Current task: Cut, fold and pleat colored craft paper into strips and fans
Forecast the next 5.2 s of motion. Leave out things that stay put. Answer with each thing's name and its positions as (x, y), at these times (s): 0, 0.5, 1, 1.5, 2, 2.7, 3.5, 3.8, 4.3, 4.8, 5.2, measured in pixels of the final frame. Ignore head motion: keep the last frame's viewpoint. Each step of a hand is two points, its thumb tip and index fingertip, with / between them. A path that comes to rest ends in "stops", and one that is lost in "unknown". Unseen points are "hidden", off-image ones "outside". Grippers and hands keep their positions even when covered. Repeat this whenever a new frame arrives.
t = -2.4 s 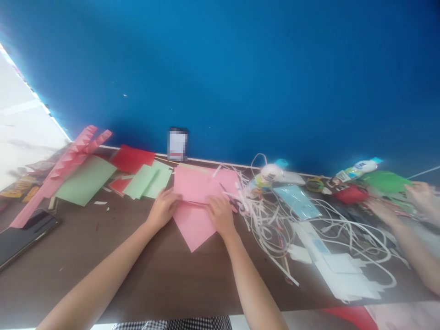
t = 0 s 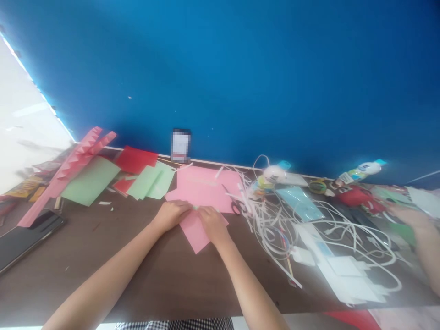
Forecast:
pink paper sheet with pleats and pale green strips: (198, 195) (198, 195) (199, 198) (193, 230) (193, 228) (187, 227) (190, 227) (190, 225) (198, 221) (196, 193) (197, 196)
left hand: (187, 211)/(192, 209) (186, 206)/(190, 205) (187, 202)/(188, 205) (185, 202)/(187, 202) (181, 206)/(186, 208) (179, 203)/(185, 205) (183, 201)/(183, 199) (182, 199)/(183, 198) (183, 203)/(185, 203) (182, 203)/(184, 203) (183, 206)/(186, 206)
right hand: (201, 214)/(195, 211) (206, 209)/(202, 210) (214, 206)/(213, 206) (212, 208)/(211, 207) (214, 210)/(208, 212) (203, 212)/(202, 211) (208, 208)/(207, 207) (210, 207)/(209, 205) (215, 206)/(212, 206) (214, 208)/(208, 206) (207, 210)/(202, 210)

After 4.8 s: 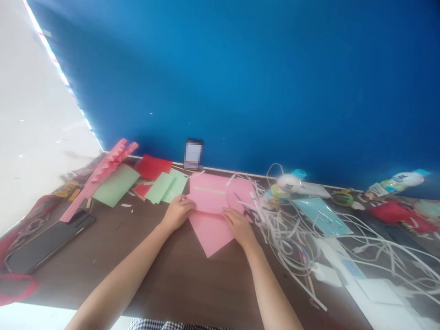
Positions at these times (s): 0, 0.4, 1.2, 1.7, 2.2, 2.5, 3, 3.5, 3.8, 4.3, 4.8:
pink paper sheet with pleats and pale green strips: (209, 200) (209, 203) (208, 204) (208, 203) (208, 203) (208, 202) (209, 204) (209, 204) (209, 206) stops
left hand: (195, 209)/(197, 209) (197, 212)/(199, 213) (196, 208)/(196, 211) (196, 206)/(192, 207) (199, 214)/(206, 213) (198, 218)/(208, 213) (197, 216)/(205, 214) (197, 211)/(200, 213) (197, 212)/(200, 213) (201, 215)/(202, 216) (202, 218)/(205, 218)
right hand: (227, 216)/(221, 214) (219, 217)/(215, 218) (219, 213)/(218, 218) (218, 211)/(219, 214) (218, 211)/(217, 215) (207, 220)/(204, 211) (225, 221)/(219, 218) (222, 216)/(219, 215) (217, 218)/(215, 218) (218, 218)/(215, 219) (213, 219)/(210, 221)

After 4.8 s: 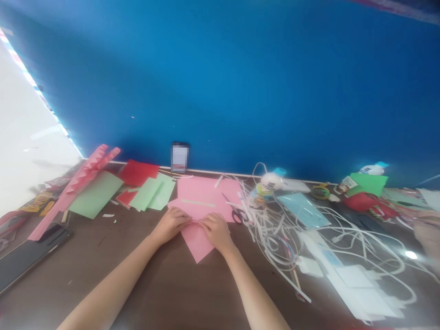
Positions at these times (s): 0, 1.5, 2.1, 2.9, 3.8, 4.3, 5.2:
pink paper sheet with pleats and pale green strips: (196, 212) (196, 234) (195, 236) (196, 235) (197, 223) (197, 211) (195, 209)
left hand: (189, 222)/(192, 221) (179, 220)/(185, 223) (184, 221)/(187, 220) (186, 220)/(188, 221) (181, 214)/(184, 213) (179, 214)/(183, 214) (180, 210)/(179, 212)
right hand: (200, 222)/(198, 224) (211, 224)/(206, 227) (206, 225)/(205, 224) (205, 221)/(202, 223) (213, 217)/(209, 217) (213, 217)/(209, 218) (210, 213)/(210, 210)

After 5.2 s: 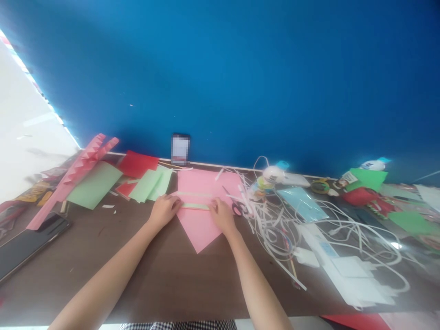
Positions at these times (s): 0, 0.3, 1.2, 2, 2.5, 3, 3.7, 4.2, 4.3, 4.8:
pink paper sheet with pleats and pale green strips: (196, 202) (196, 201) (196, 201) (196, 212) (195, 218) stops
left hand: (181, 202)/(179, 204) (180, 202)/(179, 203) (184, 213)/(193, 208) (184, 204)/(187, 203) (182, 210)/(188, 209) (175, 208)/(184, 207) (185, 209)/(185, 207) (188, 211)/(189, 212) stops
right hand: (210, 205)/(211, 203) (210, 204)/(211, 200) (204, 212)/(198, 207) (213, 207)/(210, 206) (212, 211)/(209, 212) (209, 215)/(205, 217) (204, 216)/(204, 215) (201, 214)/(200, 212) stops

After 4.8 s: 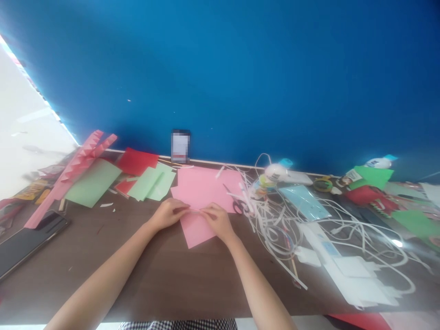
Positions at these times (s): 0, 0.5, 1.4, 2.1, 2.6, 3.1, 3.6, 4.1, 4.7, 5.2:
pink paper sheet with pleats and pale green strips: (194, 215) (194, 216) (197, 213) (197, 205) (197, 206) (197, 204) (196, 202) (196, 202) (196, 203) (198, 210)
left hand: (187, 210)/(190, 208) (189, 213)/(192, 211) (183, 207)/(187, 204) (182, 208)/(187, 208) (183, 206)/(187, 207) (183, 202)/(183, 204) (183, 200)/(181, 201) (184, 201)/(186, 200) (189, 206)/(192, 206) (188, 206)/(190, 208)
right hand: (202, 211)/(199, 213) (199, 214)/(197, 216) (214, 209)/(211, 207) (212, 212)/(208, 211) (209, 210)/(206, 212) (210, 205)/(210, 207) (210, 202)/(210, 203) (209, 203)/(206, 204) (204, 207)/(200, 209) (207, 211)/(204, 210)

